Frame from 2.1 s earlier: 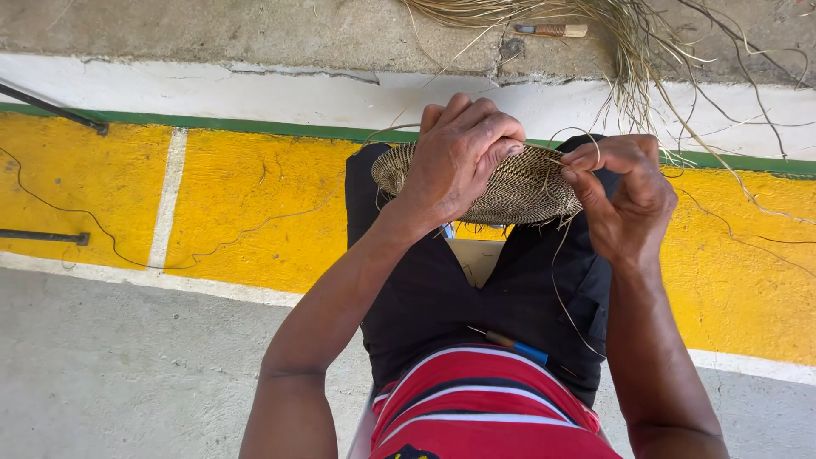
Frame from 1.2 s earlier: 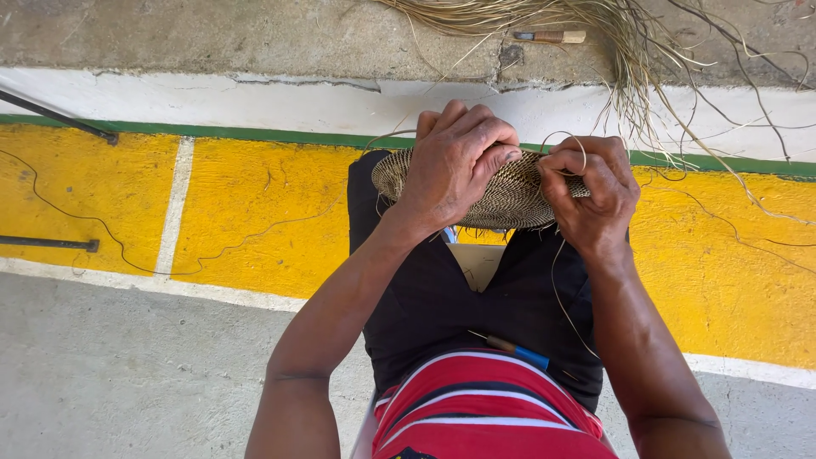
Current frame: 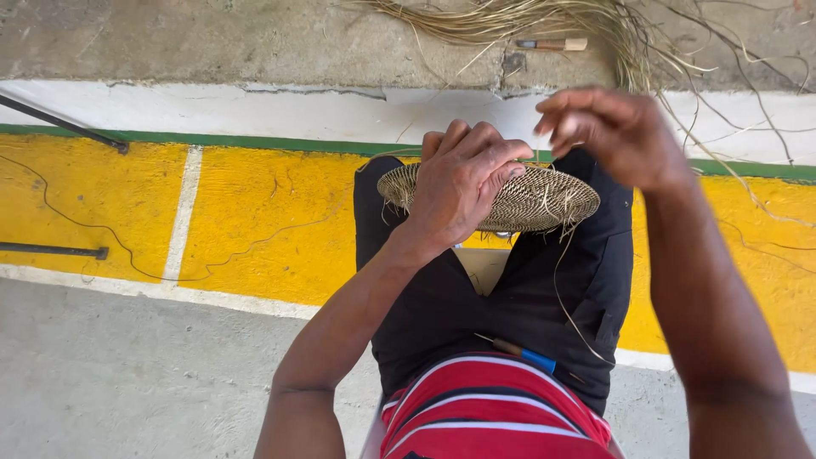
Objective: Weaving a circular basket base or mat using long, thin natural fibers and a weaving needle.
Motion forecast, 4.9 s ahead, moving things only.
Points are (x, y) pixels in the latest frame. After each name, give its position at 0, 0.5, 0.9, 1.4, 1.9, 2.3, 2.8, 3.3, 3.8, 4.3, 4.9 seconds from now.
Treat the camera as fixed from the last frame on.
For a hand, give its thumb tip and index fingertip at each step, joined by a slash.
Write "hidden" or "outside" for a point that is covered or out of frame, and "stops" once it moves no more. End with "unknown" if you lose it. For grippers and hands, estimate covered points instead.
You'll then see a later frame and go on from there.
thin stitching fiber strand: (537, 156) (524, 126) (560, 130) (559, 145) (561, 143) (559, 150) (555, 150) (555, 166) (534, 144) (523, 135) (551, 161)
left hand: (519, 171)/(527, 161) (523, 159)/(527, 154) (510, 154)/(529, 145) (504, 163)/(530, 151) (508, 164)/(530, 150) (510, 163)/(533, 149) (508, 164)/(532, 147) (519, 177)/(512, 164) (519, 177)/(515, 169) (516, 167)/(526, 159) (498, 166)/(530, 150)
right hand: (564, 116)/(551, 112) (509, 45)/(540, 82) (623, 92)/(611, 104) (542, 182)/(559, 173) (534, 168)/(551, 161) (531, 165)/(542, 164) (532, 169)/(536, 162) (565, 153)/(562, 141) (544, 93)/(540, 97) (515, 69)/(545, 102) (552, 208)/(564, 186)

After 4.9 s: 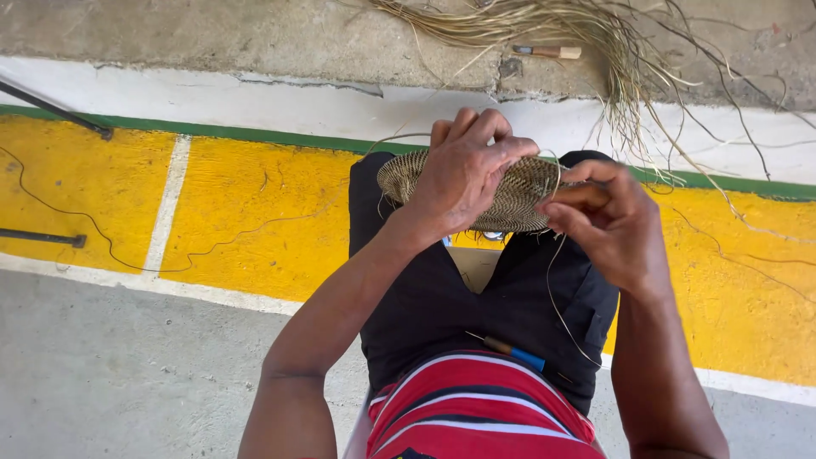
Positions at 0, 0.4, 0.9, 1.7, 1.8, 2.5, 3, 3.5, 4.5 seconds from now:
thin stitching fiber strand: (556, 162) (553, 153) (554, 150) (556, 158) (554, 157) (541, 137) (530, 135) (550, 146) (545, 151)
left hand: (504, 166)/(536, 151) (499, 165)/(529, 148) (502, 167)/(532, 150) (506, 170)/(536, 152) (506, 170)/(535, 153) (523, 175)/(520, 166) (519, 159)/(525, 155) (514, 154)/(529, 144) (510, 163)/(527, 151)
right hand: (555, 208)/(568, 187) (532, 182)/(546, 175) (532, 177)/(546, 167) (533, 171)/(545, 163) (531, 171)/(539, 162) (543, 130)/(533, 130) (526, 81)/(556, 112) (610, 180)/(573, 171) (531, 168)/(544, 161)

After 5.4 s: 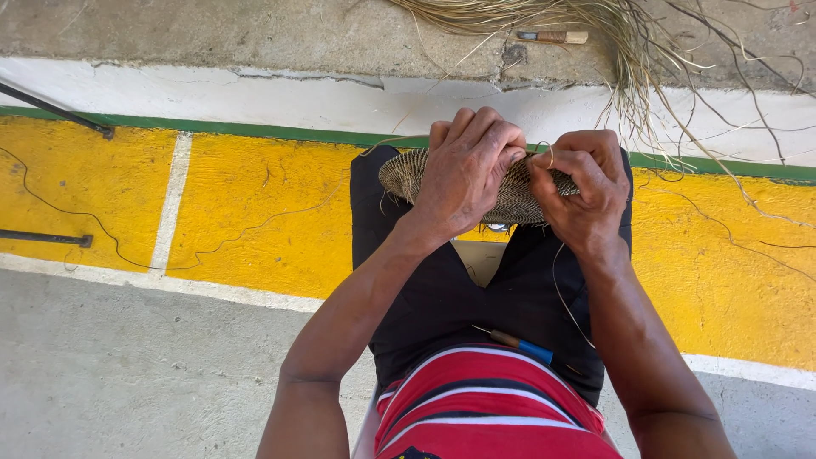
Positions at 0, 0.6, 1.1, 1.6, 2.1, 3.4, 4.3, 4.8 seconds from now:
round woven fiber mat: (487, 186) (491, 201) (487, 193) (491, 184) (489, 185) (488, 183) (491, 204) (495, 199)
thin stitching fiber strand: (547, 145) (543, 187) (529, 148) (532, 136) (534, 168) (526, 153) (521, 198) (532, 175)
left hand: (521, 155)/(520, 148) (515, 196)/(515, 181) (511, 177)/(508, 167) (515, 156)/(519, 152) (511, 158)/(537, 145) (516, 152)/(536, 132) (516, 206)/(511, 188) (519, 199)/(515, 186)
right hand: (534, 167)/(543, 159) (548, 176)/(535, 162) (550, 96)/(545, 93) (525, 86)/(559, 107) (545, 190)/(530, 170) (527, 158)/(548, 152) (541, 201)/(524, 184) (555, 107)/(549, 112)

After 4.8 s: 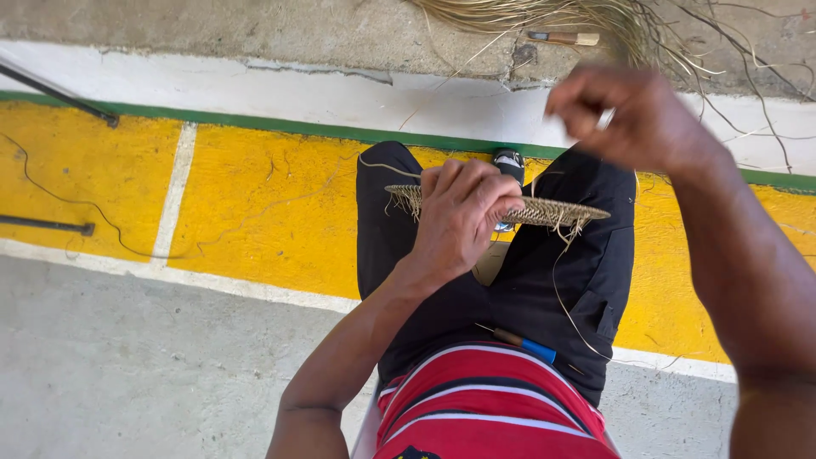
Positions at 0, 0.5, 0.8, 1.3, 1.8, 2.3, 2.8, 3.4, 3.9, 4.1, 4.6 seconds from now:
round woven fiber mat: (496, 205) (495, 198) (492, 199) (488, 198) (487, 195) (490, 208) (493, 203) (485, 195) (491, 192) stops
thin stitching fiber strand: (534, 181) (530, 171) (519, 181) (534, 177) (524, 167) (522, 190) (527, 169) (517, 152) (496, 150) (506, 151) hidden
left hand: (521, 206)/(517, 192) (520, 185)/(521, 176) (504, 181)/(530, 165) (512, 175)/(539, 164) (508, 171)/(541, 153) (516, 198)/(514, 186) (511, 179)/(520, 169) (500, 163)/(522, 133) (502, 186)/(482, 146) (501, 156)/(500, 140) (525, 165)/(519, 113)
right hand: (560, 113)/(553, 117) (540, 147)/(552, 173) (545, 195)/(527, 184) (536, 189)/(555, 179) (527, 175)/(547, 170) (537, 195)/(521, 181) (536, 166)/(535, 165) (533, 169)/(528, 153) (529, 167)/(522, 151) (533, 165)/(526, 152) (532, 152)/(531, 137)

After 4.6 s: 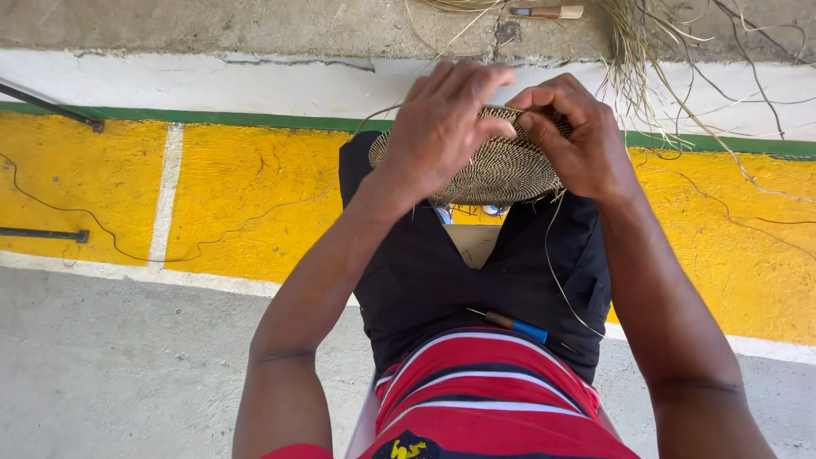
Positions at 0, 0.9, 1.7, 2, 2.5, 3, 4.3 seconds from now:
round woven fiber mat: (478, 156) (489, 163) (489, 172) (487, 174) (487, 179) (486, 168) (461, 190)
blue-handled weaving awl: (514, 325) (515, 321) (547, 200) (545, 205) (543, 208) (537, 209) (493, 73)
left hand: (513, 132)/(504, 78) (503, 138)/(510, 127) (509, 156)/(513, 143) (505, 161)/(510, 146) (507, 170)/(513, 152) (466, 139)/(468, 131) (440, 95)/(433, 77)
right hand: (520, 119)/(518, 104) (515, 326)/(515, 315) (546, 208)/(543, 177) (540, 213)/(542, 180) (538, 217)/(537, 188) (681, 158)/(647, 168) unknown

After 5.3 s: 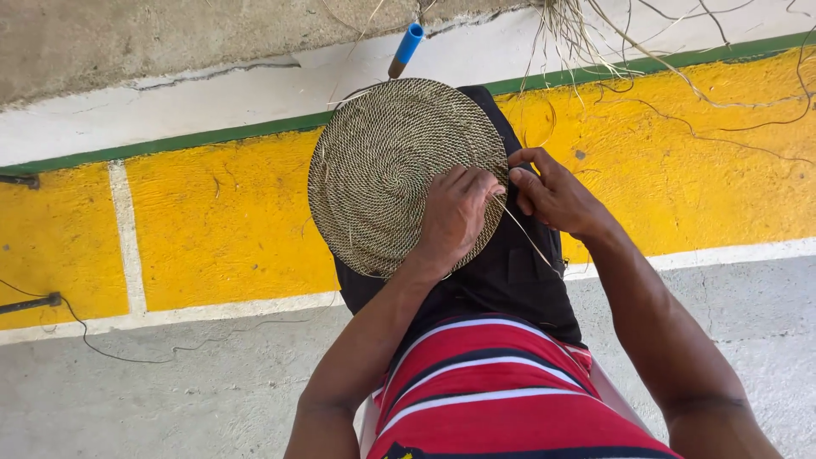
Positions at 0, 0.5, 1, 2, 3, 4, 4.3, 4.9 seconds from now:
small wooden-handled knife: (515, 176) (599, 164) (571, 200) (584, 190) (512, 196) (513, 203) (515, 205) (526, 206)
long pale fiber strand: (528, 236) (466, 232) (456, 170) (503, 208) (497, 197) (503, 206) (506, 211) (510, 214)
left hand: (496, 191)/(495, 185) (471, 160)/(478, 170) (347, 127)/(352, 134) (404, 198)/(391, 181) (482, 214)/(481, 191) (481, 211)/(489, 217) (484, 223)/(497, 234) (483, 231)/(497, 243)
right hand: (515, 175)/(510, 165) (558, 162)/(550, 157) (534, 205)/(536, 215) (548, 196)/(552, 210) (508, 203)/(508, 173) (515, 206)/(507, 177) (515, 215)/(511, 189) (528, 213)/(527, 188)

